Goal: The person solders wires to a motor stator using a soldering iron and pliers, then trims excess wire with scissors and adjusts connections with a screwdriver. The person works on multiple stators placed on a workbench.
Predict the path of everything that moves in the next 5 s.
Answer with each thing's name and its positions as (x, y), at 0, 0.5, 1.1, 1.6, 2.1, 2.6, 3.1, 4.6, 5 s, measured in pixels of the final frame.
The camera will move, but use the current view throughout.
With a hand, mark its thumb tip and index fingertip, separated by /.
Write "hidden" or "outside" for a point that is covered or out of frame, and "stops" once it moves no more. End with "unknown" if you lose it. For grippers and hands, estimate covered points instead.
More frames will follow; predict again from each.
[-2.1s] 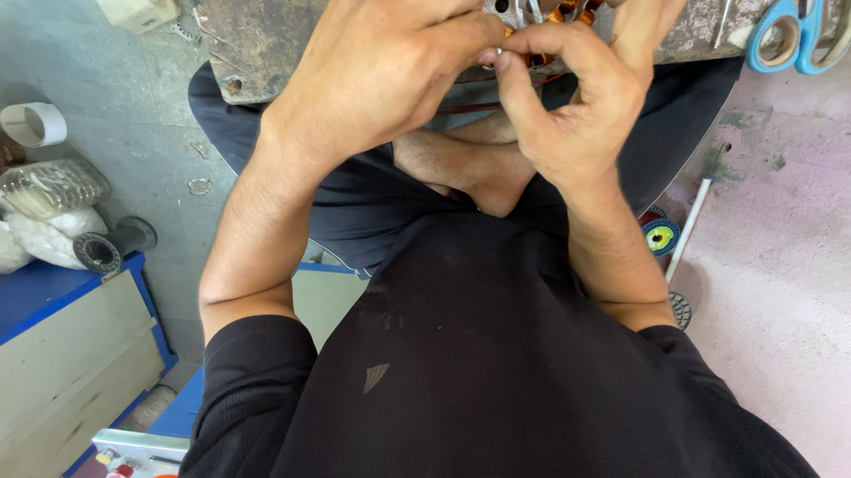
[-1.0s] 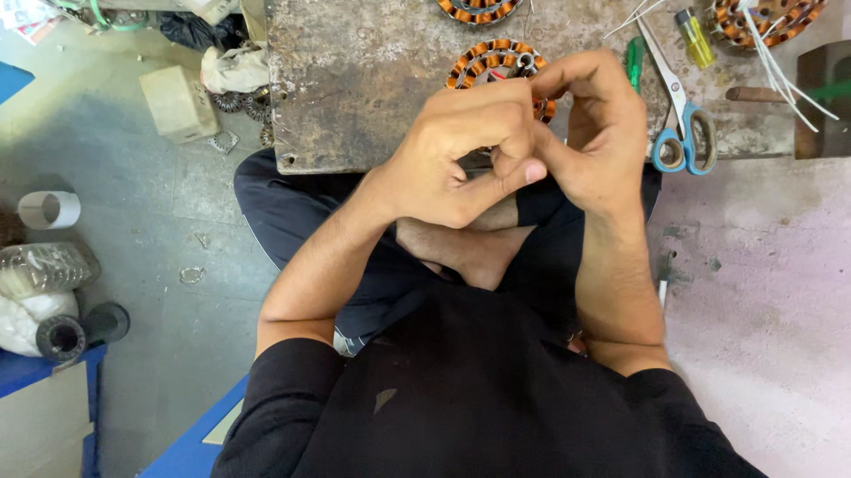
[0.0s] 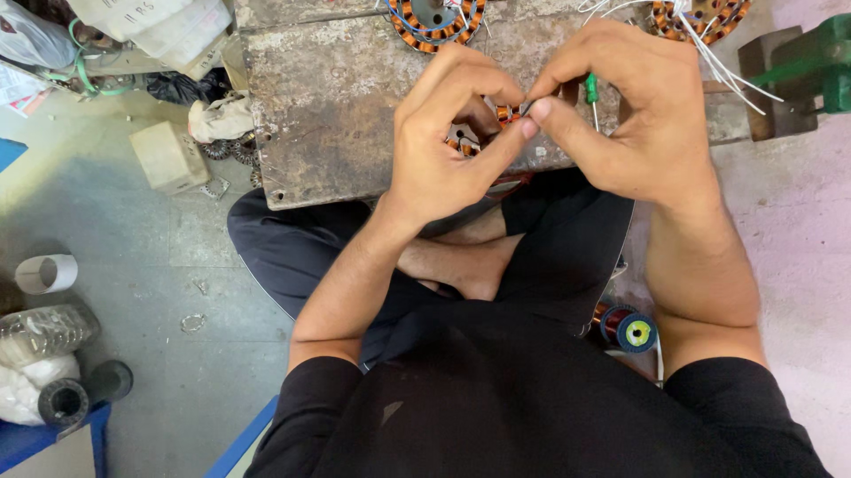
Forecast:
copper-wound motor stator with lead wires: (476, 119) (488, 120) (472, 117) (469, 120) (467, 115) (474, 116) (469, 118) (502, 63) (493, 56)
left hand: (526, 118)/(507, 107) (523, 107)/(529, 100) (526, 96)/(527, 89) (548, 129)/(550, 104) (540, 114)/(542, 101) (544, 121)/(547, 105) (542, 131)/(543, 111) (494, 97)/(495, 83) (468, 99)/(473, 80)
right hand: (540, 104)/(547, 94) (541, 110)/(586, 76) (544, 104)/(550, 94) (574, 99)/(568, 94) (558, 98)/(566, 92) (564, 116)/(577, 108) (568, 118)/(566, 133) unknown

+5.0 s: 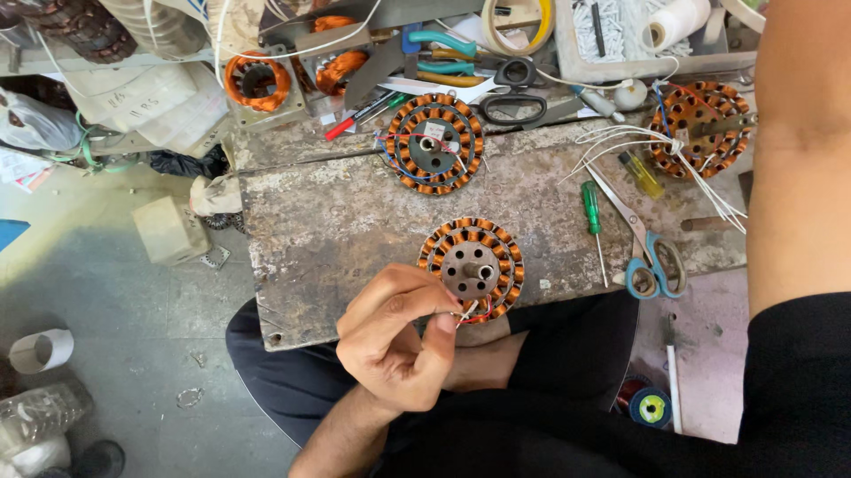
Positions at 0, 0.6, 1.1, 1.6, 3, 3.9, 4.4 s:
copper-wound motor stator with lead wires: (471, 270) (462, 305) (451, 351) (449, 354) (447, 347) (467, 318) (467, 318)
left hand: (445, 311)/(450, 298) (484, 309)/(478, 297) (497, 367)/(493, 367) (497, 372)/(498, 377) (517, 366)/(507, 350) (490, 333)/(478, 320) (492, 337)/(479, 317)

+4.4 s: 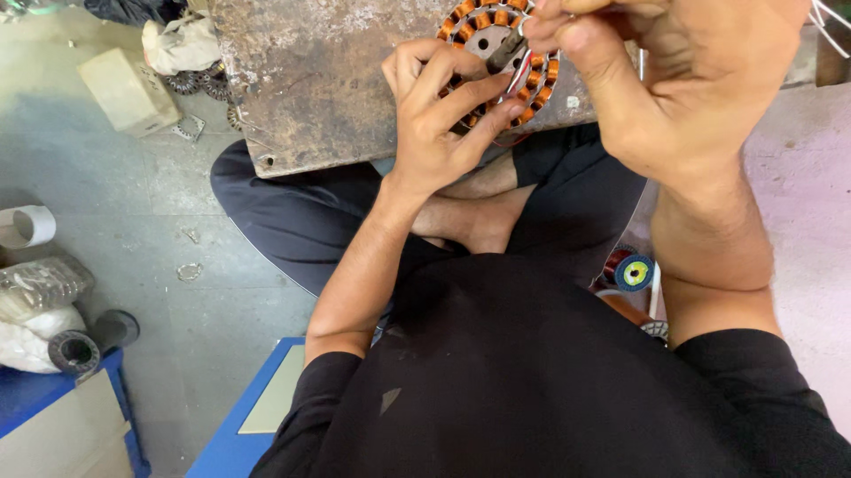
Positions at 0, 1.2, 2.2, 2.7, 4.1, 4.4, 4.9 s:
copper-wound motor stator with lead wires: (497, 64) (496, 77) (497, 82) (498, 83) (513, 82) (514, 82) (519, 86)
left hand: (523, 108)/(508, 79) (512, 110)/(506, 87) (512, 104)/(511, 94) (510, 103)/(509, 95) (525, 113)/(518, 90) (522, 112)/(515, 84) (525, 112)/(530, 80)
right hand: (582, 42)/(598, 12) (537, 77)/(543, 66) (525, 81)/(547, 70) (522, 93)/(538, 87) (531, 123)/(545, 114) (537, 150)/(552, 151) (543, 149)/(531, 127)

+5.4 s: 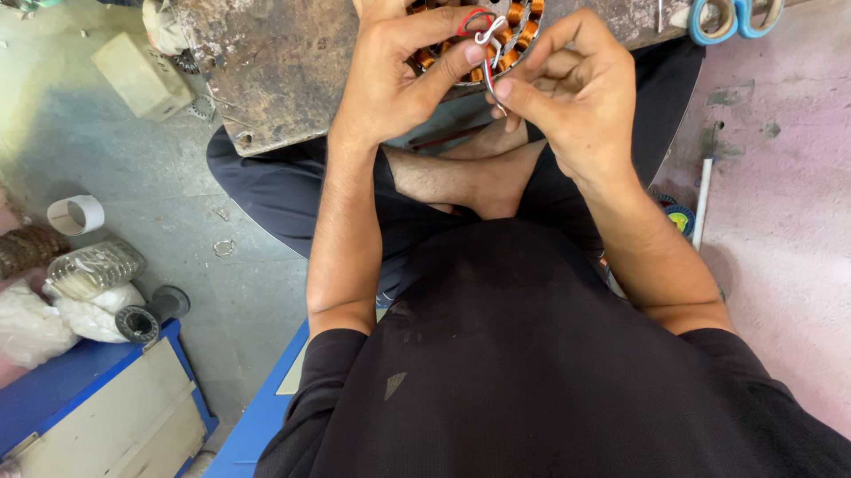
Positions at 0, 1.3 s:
right hand: (504, 78)/(538, 57) (493, 131)/(523, 103)

